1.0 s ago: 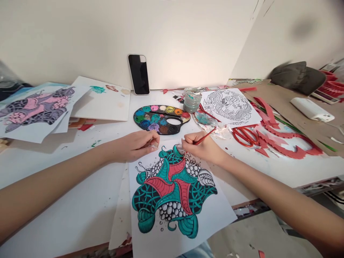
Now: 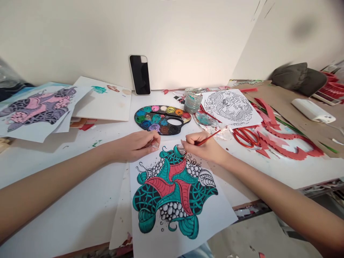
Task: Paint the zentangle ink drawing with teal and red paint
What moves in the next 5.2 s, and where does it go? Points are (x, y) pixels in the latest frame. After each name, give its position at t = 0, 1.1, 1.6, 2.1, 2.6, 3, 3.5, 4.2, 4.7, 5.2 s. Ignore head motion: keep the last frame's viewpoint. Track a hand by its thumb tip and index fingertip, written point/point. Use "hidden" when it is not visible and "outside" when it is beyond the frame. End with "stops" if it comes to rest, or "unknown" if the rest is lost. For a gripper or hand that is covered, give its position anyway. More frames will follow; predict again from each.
red paintbrush: (206, 138) (206, 138) (205, 138) (205, 137) (205, 141) (203, 141) (201, 142) (203, 140) (200, 142) (201, 142)
right hand: (181, 144)/(200, 145) (180, 143)/(200, 146) (181, 144)/(200, 146) (180, 143)/(200, 145) (178, 135)/(191, 148) (179, 134)/(185, 152) (177, 135)/(184, 153) (178, 134)/(188, 147) (180, 133)/(192, 148) (180, 132)/(191, 148)

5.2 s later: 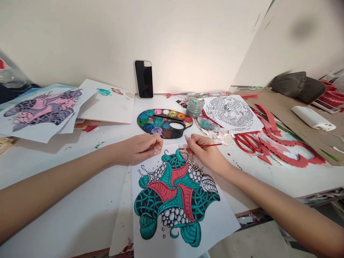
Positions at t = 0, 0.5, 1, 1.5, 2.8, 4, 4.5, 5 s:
red paintbrush: (204, 146) (203, 147) (203, 146) (202, 148) (199, 146) (191, 126) (204, 93) (200, 95)
right hand: (183, 136)/(193, 152) (183, 138)/(192, 153) (182, 138)/(192, 153) (183, 140)/(193, 153) (191, 130)/(191, 151) (194, 125)/(193, 131) (198, 78)/(208, 90) (193, 90)/(197, 98)

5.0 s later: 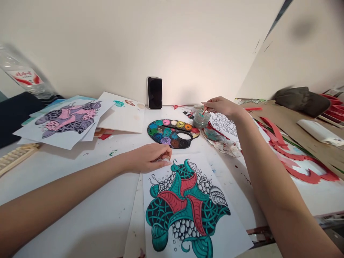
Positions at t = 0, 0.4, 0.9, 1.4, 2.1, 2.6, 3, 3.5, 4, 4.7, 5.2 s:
red paintbrush: (206, 108) (223, 106) (222, 122) (204, 113) (173, 117) (172, 115) (172, 115) (191, 111) (201, 140) (193, 156) (192, 175)
left hand: (171, 164)/(167, 161) (171, 164)/(167, 161) (170, 164)/(166, 162) (170, 163)/(166, 161) (170, 164)/(168, 162) (170, 164)/(167, 162) (170, 164)/(167, 162) (169, 164)/(167, 162) (170, 162)/(169, 154) (167, 172)/(177, 154) (172, 163)/(172, 156)
right hand: (200, 103)/(204, 112) (228, 84)/(236, 97) (215, 118)/(222, 124) (201, 110)/(202, 118) (166, 113)/(166, 122) (167, 110)/(167, 121) (166, 108)/(168, 120) (199, 97)/(196, 113) (207, 134)/(201, 137) (205, 137)/(200, 154) (196, 151)/(184, 174)

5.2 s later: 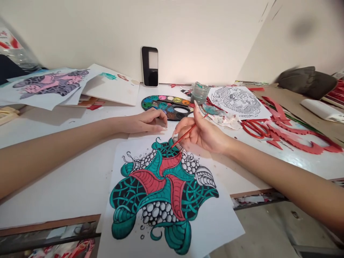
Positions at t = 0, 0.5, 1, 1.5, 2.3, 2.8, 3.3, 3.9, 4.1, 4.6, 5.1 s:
red paintbrush: (186, 133) (199, 126) (203, 130) (204, 131) (203, 132) (203, 131) (203, 131) (205, 130) (205, 129) (209, 123) (166, 83)
left hand: (166, 130)/(166, 126) (164, 139)/(165, 129) stops
right hand: (191, 103)/(177, 135) (177, 114)/(183, 137) (172, 129)/(194, 142) (172, 133)/(194, 145) (176, 134)/(194, 143) (178, 133)/(196, 142) (178, 133)/(195, 143) (177, 130)/(194, 141) (178, 131)/(196, 141) (186, 108)/(192, 133) (154, 70)/(165, 88)

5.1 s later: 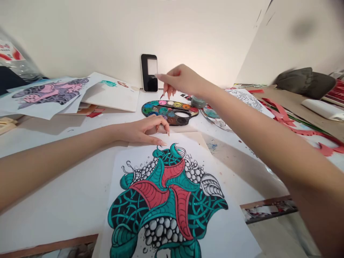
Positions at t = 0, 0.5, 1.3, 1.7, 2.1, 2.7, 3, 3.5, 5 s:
red paintbrush: (167, 89) (160, 93) (156, 90) (156, 91) (163, 94) (163, 94) (163, 94) (164, 92) (209, 137)
right hand: (155, 76)/(166, 93) (152, 86)/(157, 96) (149, 81)/(155, 93) (148, 84)/(155, 97) (152, 82)/(161, 96) (152, 83)/(161, 97) (151, 85)/(162, 98) (156, 81)/(163, 94) (178, 136)/(198, 150)

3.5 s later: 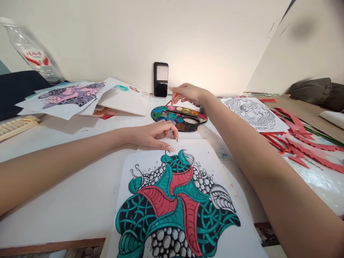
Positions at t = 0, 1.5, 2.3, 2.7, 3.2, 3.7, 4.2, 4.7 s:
red paintbrush: (174, 98) (220, 146) (222, 145) (223, 146) stops
right hand: (167, 87)/(173, 100) (188, 143)/(208, 159) (192, 140)/(211, 155) (194, 140)/(213, 155) (195, 141)/(214, 156) (195, 141)/(216, 156) (194, 140)/(213, 156) (194, 139)/(217, 155)

